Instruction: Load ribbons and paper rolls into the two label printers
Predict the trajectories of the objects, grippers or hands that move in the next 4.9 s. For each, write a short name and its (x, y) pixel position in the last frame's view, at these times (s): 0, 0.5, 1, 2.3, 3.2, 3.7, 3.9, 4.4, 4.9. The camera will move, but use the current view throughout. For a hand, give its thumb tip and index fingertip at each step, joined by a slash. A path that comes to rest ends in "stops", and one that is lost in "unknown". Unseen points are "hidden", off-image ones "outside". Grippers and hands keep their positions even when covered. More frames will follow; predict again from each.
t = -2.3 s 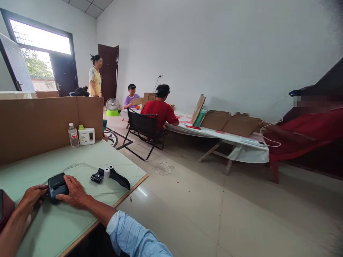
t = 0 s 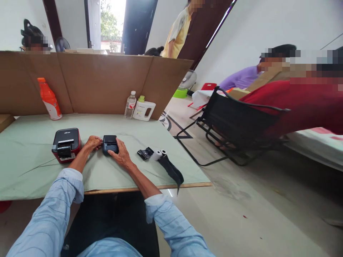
right hand: (109, 151)/(115, 137) (111, 147)/(114, 136) (111, 148)/(114, 136) (111, 149)/(115, 137) (111, 148)/(114, 137) (112, 143)/(111, 142) (112, 142)/(111, 142) (113, 136)/(111, 139) (112, 128)/(113, 133)

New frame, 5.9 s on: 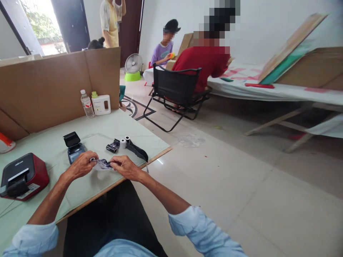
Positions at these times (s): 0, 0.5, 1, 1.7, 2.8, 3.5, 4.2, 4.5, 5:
small white paper roll with printed end: (101, 164) (112, 156) (111, 159) (106, 152) hidden hidden hidden hidden hidden
small black ribbon roll: (113, 146) (113, 146) (114, 143) (93, 143) (89, 167) (84, 161) (76, 151) stops
left hand: (94, 162)/(98, 163) (106, 148)/(111, 148) (108, 148)/(113, 146) (89, 147)/(91, 141) (79, 165)/(85, 161) (80, 166)/(81, 160) (72, 155)/(76, 149) (73, 155)/(79, 150) (75, 153)/(78, 151)
right hand: (111, 164)/(111, 169) (118, 161)/(120, 165) (115, 161)/(115, 165) (108, 155)/(110, 154) (98, 170)/(93, 157) (87, 160)/(84, 162) (83, 149)/(77, 150) stops

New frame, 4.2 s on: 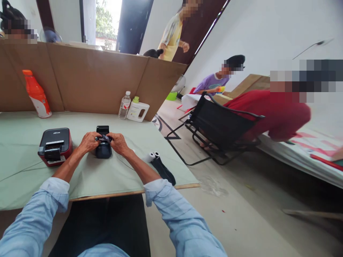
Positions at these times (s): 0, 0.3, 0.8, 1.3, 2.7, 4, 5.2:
left hand: (99, 141)/(103, 137) (100, 141)/(105, 139) (101, 141)/(103, 140) (98, 143)/(102, 143) (100, 157)/(102, 137) (101, 140)/(101, 134) (102, 141)/(103, 136)
right hand: (111, 140)/(104, 139) (111, 140)/(106, 139) (112, 140)/(106, 139) (110, 145)/(104, 144) (104, 156)/(109, 135) stops

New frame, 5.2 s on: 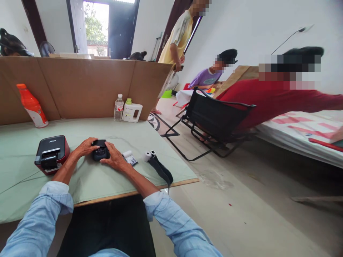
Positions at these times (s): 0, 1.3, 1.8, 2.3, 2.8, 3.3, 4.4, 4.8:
small dark portable label printer: (100, 150) (118, 138) stops
red and black label printer: (52, 154) (52, 154) (52, 154) (52, 154) (52, 154) (53, 158) (92, 156) (93, 153)
left hand: (99, 146)/(99, 141) (118, 145)/(117, 133) (118, 152)/(119, 145) (121, 151)/(124, 149) (67, 166)/(61, 154) (54, 170)/(50, 161) (84, 168)/(84, 156) (84, 165)/(85, 158)
right hand: (101, 161)/(103, 141) (120, 146)/(120, 130) (126, 162)/(125, 154) (140, 161)/(139, 155) (105, 169)/(105, 157) (59, 171)/(60, 153) (98, 165)/(100, 149) (100, 164)/(100, 145)

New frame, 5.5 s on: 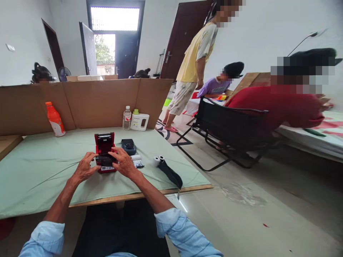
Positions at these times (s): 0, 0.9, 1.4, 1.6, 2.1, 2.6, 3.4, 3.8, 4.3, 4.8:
red and black label printer: (106, 155) (109, 147) stops
black ribbon roll with long tail: (106, 159) (152, 136) (161, 147) (160, 152) (157, 153) stops
white roll with long black strip: (156, 161) (156, 161) (156, 161) (156, 161) (158, 153) (158, 155) (159, 153) (168, 154) (149, 171) (108, 151)
left hand: (99, 166)/(100, 156) (153, 142)/(151, 141) (158, 145)/(161, 147) (161, 148)/(162, 151) (158, 156)/(161, 152) (158, 155)/(160, 154) (157, 155)/(160, 155) (158, 155)/(163, 156) (143, 166)/(151, 168) (100, 151)/(106, 149)
right hand: (113, 162)/(107, 153) (162, 121)/(162, 126) (182, 153)/(183, 158) (182, 164)/(184, 169) (181, 176)/(173, 168) (177, 171)/(175, 161) (173, 161)/(169, 160) (180, 167)/(177, 159) (155, 174)/(149, 165) (114, 151)/(108, 149)

